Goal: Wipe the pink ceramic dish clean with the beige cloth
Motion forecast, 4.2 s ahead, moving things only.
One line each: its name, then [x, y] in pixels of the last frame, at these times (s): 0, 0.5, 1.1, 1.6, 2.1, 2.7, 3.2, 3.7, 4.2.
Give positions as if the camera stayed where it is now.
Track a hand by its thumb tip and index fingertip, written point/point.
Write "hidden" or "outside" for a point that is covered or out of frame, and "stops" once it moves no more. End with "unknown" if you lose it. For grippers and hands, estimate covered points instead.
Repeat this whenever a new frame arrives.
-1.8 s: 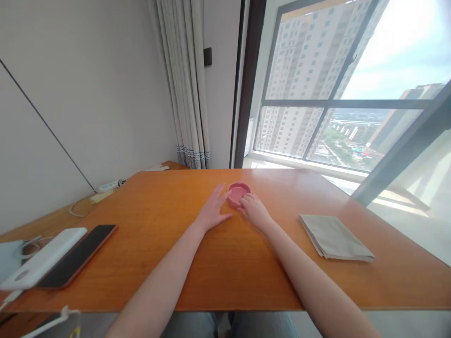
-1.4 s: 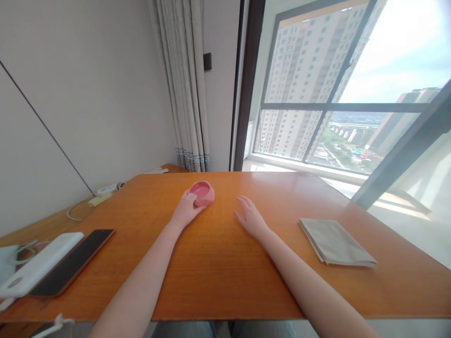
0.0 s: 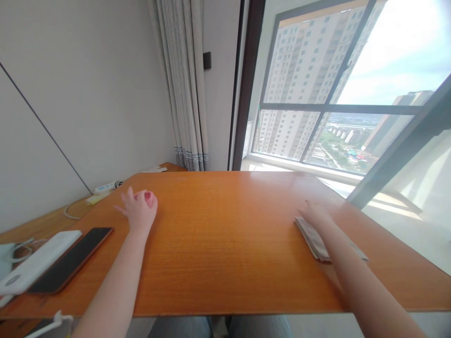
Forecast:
pink ceramic dish: [144, 202] [144, 202] [144, 202] [144, 202] [144, 202] [144, 202] [144, 202] [186, 203] [223, 204]
folded beige cloth: [330, 241] [265, 235] [177, 227] [123, 242] [113, 245] stops
left hand: [156, 198]/[149, 193] [199, 216]/[199, 210] [170, 221]/[168, 217] [121, 233]/[111, 225] [224, 212]/[225, 210] [225, 213]/[228, 212] [153, 200]/[146, 195] unknown

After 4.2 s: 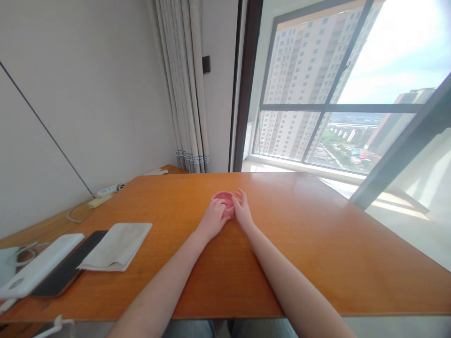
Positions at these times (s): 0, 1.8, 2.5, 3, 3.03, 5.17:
pink ceramic dish: [224, 206] [225, 210] [226, 210] [227, 210] [226, 211] [211, 211]
folded beige cloth: [118, 247] hidden [227, 198] [241, 188] [235, 197] [219, 213]

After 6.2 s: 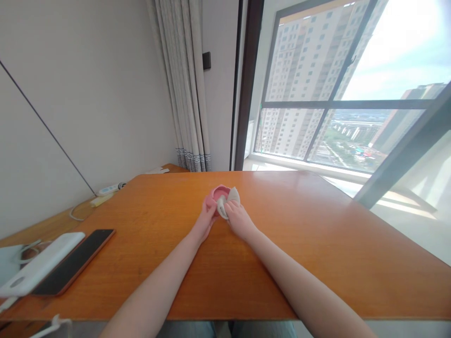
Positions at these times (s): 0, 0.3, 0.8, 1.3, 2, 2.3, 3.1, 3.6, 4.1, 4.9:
pink ceramic dish: [220, 200] [218, 201] [217, 202] [215, 205] [212, 205] [217, 203] [217, 205] [217, 202] [215, 208] [219, 208]
folded beige cloth: [228, 203] [225, 204] [226, 206] [222, 209] [221, 211] [226, 207] [226, 209] [226, 206] [226, 206] [230, 202]
left hand: [217, 202]/[212, 194] [215, 199]/[212, 195] [215, 203]/[203, 194] [213, 202]/[208, 194] [212, 201]/[207, 194] [217, 205]/[207, 194] [219, 206]/[209, 195] [215, 204]/[210, 194] [212, 203]/[215, 198] [215, 202]/[214, 196]
right hand: [225, 213]/[223, 214] [222, 215]/[218, 213] [222, 218]/[218, 216] [222, 222]/[217, 221] [221, 222]/[217, 221] [222, 221]/[216, 216] [222, 222]/[218, 216] [222, 218]/[220, 217] [224, 217]/[220, 210] [226, 207]/[225, 196]

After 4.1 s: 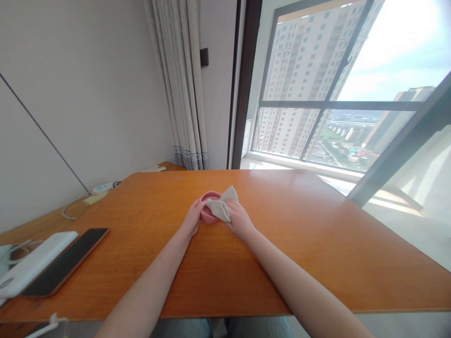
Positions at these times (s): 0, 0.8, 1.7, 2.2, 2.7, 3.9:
left hand: [208, 201]/[212, 196] [212, 200]/[211, 195] [206, 197]/[212, 190] [200, 195]/[215, 199] [210, 199]/[213, 194] [204, 196]/[213, 195]
right hand: [221, 215]/[216, 209] [223, 205]/[222, 195] [220, 218]/[211, 205] [218, 217]/[215, 218] [218, 219]/[212, 210] [219, 218]/[214, 218]

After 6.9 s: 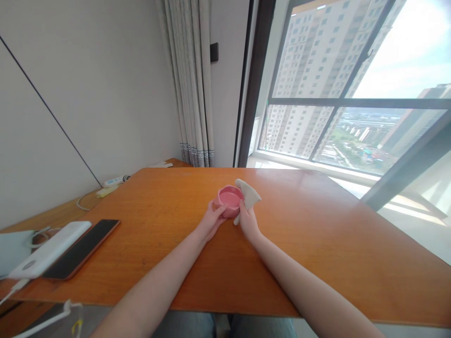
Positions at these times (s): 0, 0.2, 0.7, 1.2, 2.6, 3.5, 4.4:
pink ceramic dish: [229, 202] [234, 209] [223, 203] [231, 219] [229, 204] [230, 212] [232, 205]
folded beige cloth: [246, 192] [243, 192] [241, 196] [234, 197] [246, 193] [239, 193] [248, 190]
left hand: [225, 203]/[221, 198] [222, 200]/[232, 201] [218, 197]/[217, 191] [221, 201]/[231, 204] [216, 195]/[224, 193] [222, 199]/[229, 197] [220, 197]/[224, 195]

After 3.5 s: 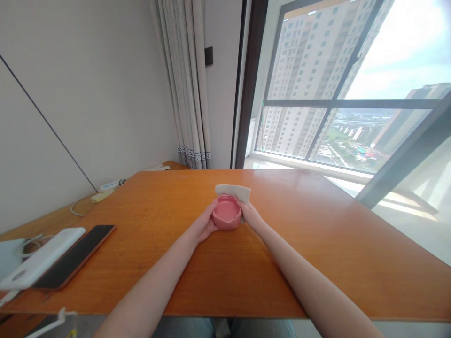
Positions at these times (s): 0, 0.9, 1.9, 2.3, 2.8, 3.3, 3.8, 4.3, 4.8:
pink ceramic dish: [227, 213] [229, 207] [222, 206] [229, 206] [229, 211] [230, 206] [226, 203] [221, 201] [227, 208]
folded beige cloth: [235, 194] [244, 191] [240, 199] [243, 200] [240, 200] [244, 196] [242, 202] stops
left hand: [218, 201]/[226, 199] [216, 199]/[221, 196] [219, 202]/[215, 204] [219, 202]/[221, 205] [218, 202]/[225, 208] [220, 203]/[224, 207] [221, 205]/[222, 205] [213, 198]/[219, 200] [219, 202]/[223, 204]

